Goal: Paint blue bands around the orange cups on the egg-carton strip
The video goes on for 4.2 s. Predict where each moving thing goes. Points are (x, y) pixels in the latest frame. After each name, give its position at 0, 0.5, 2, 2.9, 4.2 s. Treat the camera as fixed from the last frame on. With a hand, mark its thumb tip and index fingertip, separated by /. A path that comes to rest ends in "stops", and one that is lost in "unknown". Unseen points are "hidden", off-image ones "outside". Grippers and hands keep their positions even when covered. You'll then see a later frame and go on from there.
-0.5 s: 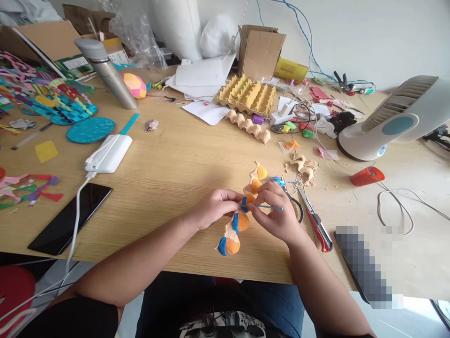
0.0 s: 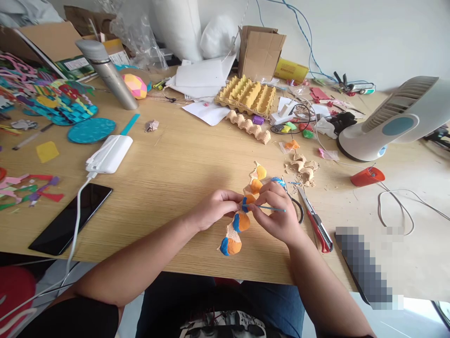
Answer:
orange and blue egg-carton strip: (247, 204) (247, 204) (247, 194) (245, 196) (245, 199)
thin blue paintbrush: (266, 208) (267, 209) (281, 190) (274, 200) (274, 200)
left hand: (245, 208)/(250, 205) (244, 210)/(250, 207) (242, 200)/(244, 196) (237, 200)/(244, 202) (238, 203)/(244, 206)
right hand: (251, 203)/(256, 209) (251, 203)/(257, 210) (275, 187)/(277, 193) (258, 201)/(262, 204) (257, 201)/(260, 205)

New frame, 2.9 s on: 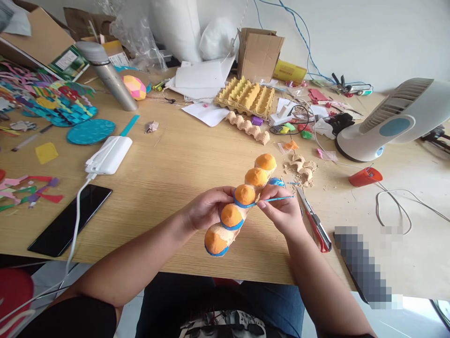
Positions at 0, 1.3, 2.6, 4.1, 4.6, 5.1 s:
thin blue paintbrush: (273, 200) (273, 200) (274, 211) stops
right hand: (257, 201)/(261, 204) (256, 201)/(259, 205) (255, 206)/(262, 215) (251, 209)/(256, 217) stops

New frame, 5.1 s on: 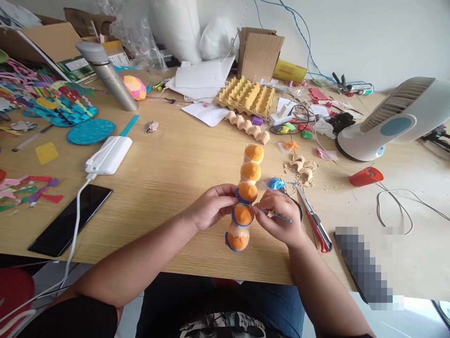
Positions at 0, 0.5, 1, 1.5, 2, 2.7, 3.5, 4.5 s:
orange and blue egg-carton strip: (247, 192) (244, 190) (249, 190) (248, 192) (251, 193) (260, 188) (245, 188) (246, 190)
thin blue paintbrush: (273, 214) (272, 192) (275, 203) (274, 202) (276, 202) (283, 199) (279, 203) (272, 202)
left hand: (241, 199)/(242, 194) (239, 196)/(243, 192) (240, 199)/(246, 192) (242, 198)/(245, 198) (241, 201)/(247, 197) (239, 189)/(246, 194) stops
right hand: (254, 208)/(258, 215) (265, 184)/(258, 195) (251, 200)/(253, 200) (254, 200)/(253, 199) (259, 198)/(257, 197) (267, 194)/(261, 194) (271, 193)/(269, 195) (254, 199)/(257, 204)

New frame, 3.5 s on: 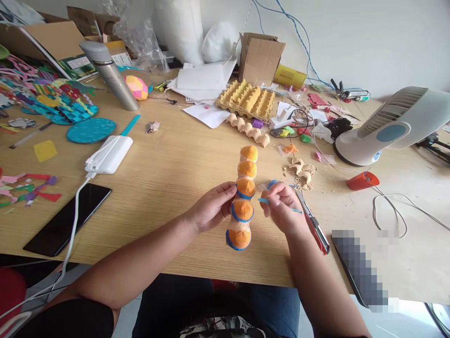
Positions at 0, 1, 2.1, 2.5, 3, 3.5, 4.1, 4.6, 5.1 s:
thin blue paintbrush: (279, 206) (273, 204) (273, 212) (276, 212) (276, 217) (278, 220) (277, 218) stops
left hand: (239, 186)/(241, 191) (239, 189)/(242, 193) (240, 192)/(242, 194) (238, 191)/(241, 195) (237, 191)/(243, 198) stops
right hand: (271, 196)/(269, 198) (255, 201)/(258, 206) (255, 202)/(258, 208) (257, 205)/(261, 212) (257, 207)/(258, 213) (258, 206)/(260, 213) (257, 209)/(259, 215) (259, 206)/(262, 214) (260, 208)/(265, 215)

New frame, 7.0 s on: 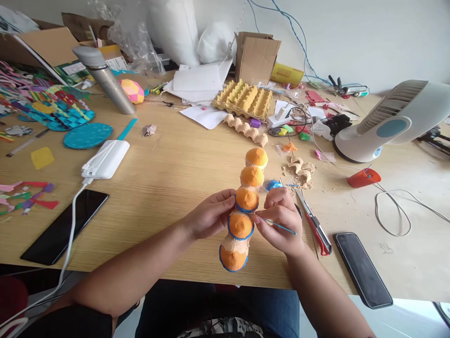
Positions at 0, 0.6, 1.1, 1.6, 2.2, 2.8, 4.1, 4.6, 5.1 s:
orange and blue egg-carton strip: (246, 200) (247, 199) (246, 197) (241, 192) (236, 184) (251, 191) stops
thin blue paintbrush: (275, 223) (274, 222) (276, 206) (271, 197) (276, 191) (274, 191) (269, 197) (268, 196) (271, 194)
left hand: (236, 197)/(242, 201) (238, 197)/(241, 201) (239, 195)/(241, 200) (233, 189)/(236, 194) (230, 183)/(231, 185) (243, 187)/(244, 189) (239, 182)/(244, 191) (238, 184)/(249, 191) (243, 187)/(248, 190)
right hand: (255, 213)/(259, 220) (253, 212)/(256, 218) (266, 203)/(269, 208) (269, 194)/(268, 199) (274, 188)/(272, 192) (278, 185)/(277, 191) (266, 194)/(265, 200) (267, 190)/(267, 197) (269, 190)/(268, 197)

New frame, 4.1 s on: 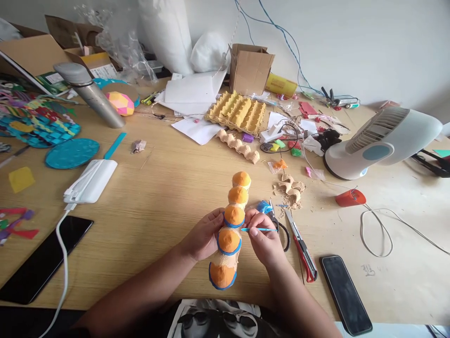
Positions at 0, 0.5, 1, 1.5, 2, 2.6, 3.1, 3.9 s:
thin blue paintbrush: (255, 229) (254, 226) (257, 224) (256, 225) (256, 225) (255, 224) (262, 228) (260, 237)
right hand: (251, 227)/(252, 231) (253, 223)/(254, 226) (255, 222)/(255, 226) (254, 223)/(255, 227) (254, 223)/(254, 226) (252, 222)/(256, 227) (251, 225)/(254, 230) (243, 230)/(243, 234)

